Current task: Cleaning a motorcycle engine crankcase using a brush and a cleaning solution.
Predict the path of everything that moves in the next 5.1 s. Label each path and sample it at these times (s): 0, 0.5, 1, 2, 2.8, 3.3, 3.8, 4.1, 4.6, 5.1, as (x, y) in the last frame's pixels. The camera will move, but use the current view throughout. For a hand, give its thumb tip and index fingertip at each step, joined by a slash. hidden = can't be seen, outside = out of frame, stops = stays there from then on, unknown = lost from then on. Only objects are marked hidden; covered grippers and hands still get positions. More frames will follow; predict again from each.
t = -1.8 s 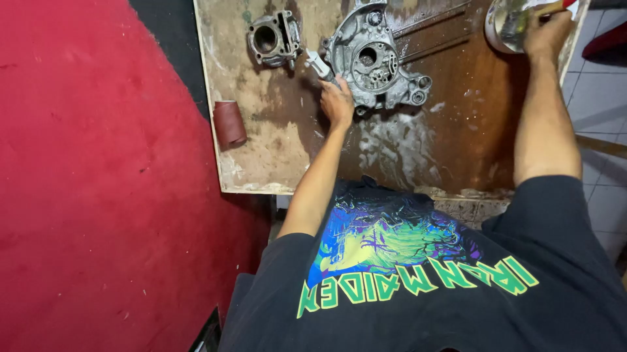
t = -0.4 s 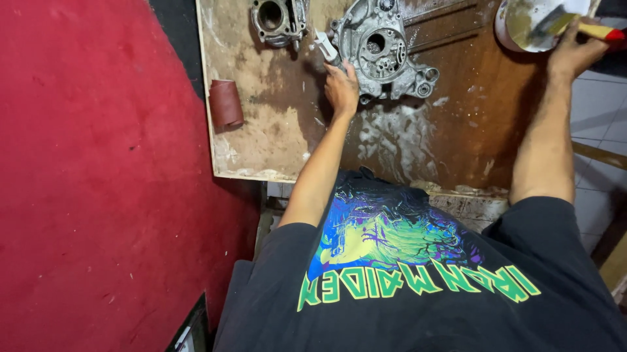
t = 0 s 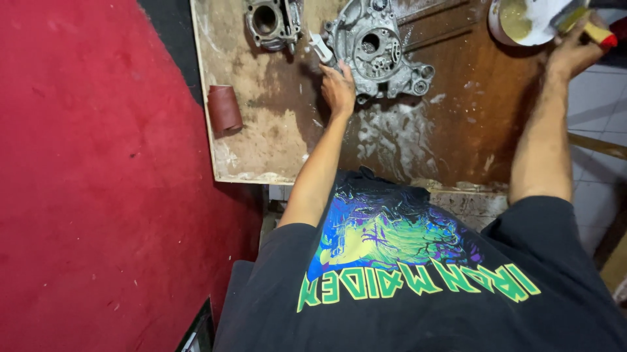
yellow paintbrush with red tip: (586, 25) (553, 26) (458, 70) (443, 78) (434, 76) (415, 75) (386, 74) (386, 107) (389, 124) (392, 110)
left hand: (344, 61)/(320, 64) (351, 64)/(325, 64) (352, 61)/(350, 84) (352, 60)/(344, 79) (349, 60)/(350, 84) (352, 58)/(351, 78) (337, 55)/(344, 75) (339, 61)/(335, 73) (348, 59)/(340, 80) (346, 61)/(335, 79)
right hand: (585, 19)/(597, 14) (590, 26)/(587, 26) (437, 62)/(441, 50) (421, 77)/(422, 73) (419, 66)/(419, 63) (403, 65)/(404, 56) (371, 67)/(371, 61) (375, 102)/(374, 98) (380, 113)/(381, 106) (385, 101)/(388, 100)

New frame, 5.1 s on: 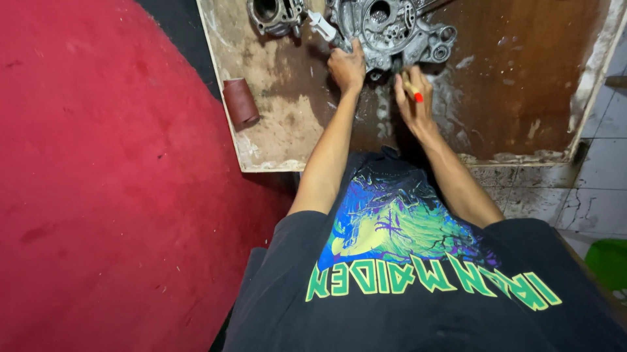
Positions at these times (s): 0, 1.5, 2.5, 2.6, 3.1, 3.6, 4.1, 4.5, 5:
yellow paintbrush with red tip: (408, 84) (400, 91) (449, 68) (448, 76) (460, 56) (467, 39) (479, 36) (482, 48) (478, 54)
right hand: (399, 74)/(403, 73) (394, 79)/(397, 67) (446, 49)/(447, 47) (441, 55)/(444, 54) (445, 51)/(446, 49) (454, 28)/(454, 31) (474, 16)/(477, 16) (467, 34)/(469, 34) (466, 39)/(466, 40)

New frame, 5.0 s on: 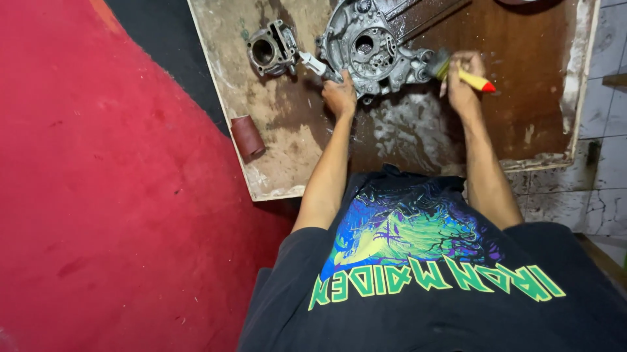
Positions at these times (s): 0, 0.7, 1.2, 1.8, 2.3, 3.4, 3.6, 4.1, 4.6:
yellow paintbrush with red tip: (460, 74) (433, 96) (458, 21) outside (398, 4) (401, 20) (379, 49) (384, 50) (386, 33)
right hand: (447, 62)/(447, 63) (425, 91)/(427, 83) (440, 12)/(440, 8) outside (382, 15)/(385, 8) (386, 20)/(390, 16) (368, 40)/(373, 35) (375, 58)/(378, 48) (383, 42)/(380, 19)

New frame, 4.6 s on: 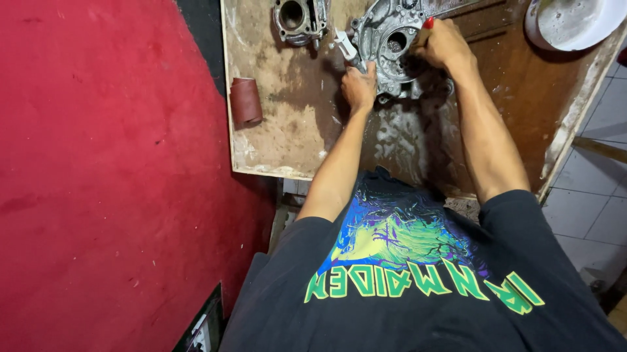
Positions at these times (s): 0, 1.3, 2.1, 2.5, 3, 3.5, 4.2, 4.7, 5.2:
yellow paintbrush with red tip: (420, 41) (403, 38) (432, 4) (405, 24) (391, 23) (374, 46) (417, 18) (372, 33) (367, 13)
left hand: (373, 60)/(358, 73) (365, 55)/(360, 76) (358, 58)/(346, 60) (357, 59)/(355, 63) (367, 66)/(347, 62) (364, 63)/(361, 68) (370, 62)/(359, 68) (364, 73)/(353, 67) (368, 67)/(354, 68)
right hand: (415, 49)/(419, 25) (389, 45)/(397, 42) (412, 2)/(414, 11) (388, 32)/(391, 31) (380, 27)/(381, 26) (359, 32)/(359, 29) (396, 18)/(395, 17) (356, 42)/(356, 34) (356, 10)/(357, 3)

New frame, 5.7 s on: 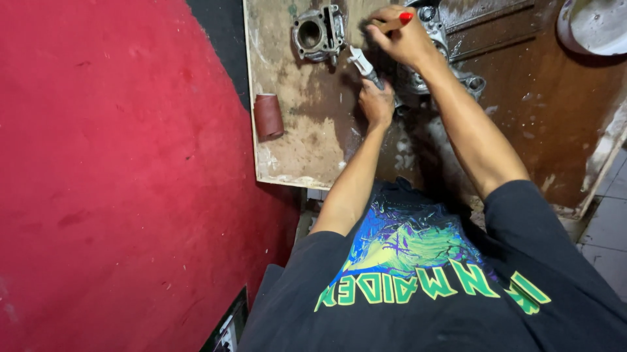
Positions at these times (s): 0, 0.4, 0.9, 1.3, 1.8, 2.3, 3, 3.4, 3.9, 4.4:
yellow paintbrush with red tip: (386, 26) (388, 30) (380, 35) (387, 30) (389, 13) (403, 14) outside outside (454, 14) (439, 17)
right hand: (369, 28)/(369, 21) (371, 36)/(374, 34) (373, 41)/(377, 35) (384, 43)/(388, 42) (375, 25)/(375, 20) (384, 23)/(389, 15) (393, 3)/(400, 4) outside (434, 2)/(437, 3) (420, 7)/(420, 2)

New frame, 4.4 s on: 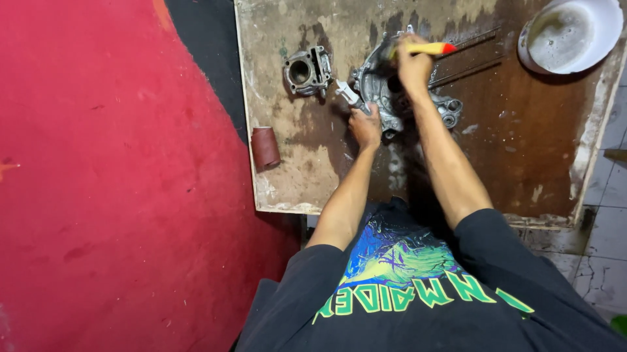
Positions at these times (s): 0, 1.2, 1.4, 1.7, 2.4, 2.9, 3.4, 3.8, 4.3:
yellow paintbrush with red tip: (419, 48) (408, 68) (419, 62) (404, 59) (404, 77) (402, 73) (463, 139) (479, 179) (555, 87)
left hand: (371, 102)/(359, 110) (373, 102)/(362, 111) (372, 104)/(360, 114) (372, 98)/(357, 104) (369, 97)/(354, 104) (373, 99)/(358, 108) (377, 108)/(355, 101) (405, 134)/(396, 102) (397, 119)/(397, 103)
right hand: (401, 41)/(401, 37) (400, 57)/(402, 53) (399, 46)/(401, 44) (388, 51)/(389, 50) (390, 75)/(391, 73) (383, 77)/(387, 71) (441, 136)/(442, 129) (460, 172)/(460, 170) (546, 76)/(552, 70)

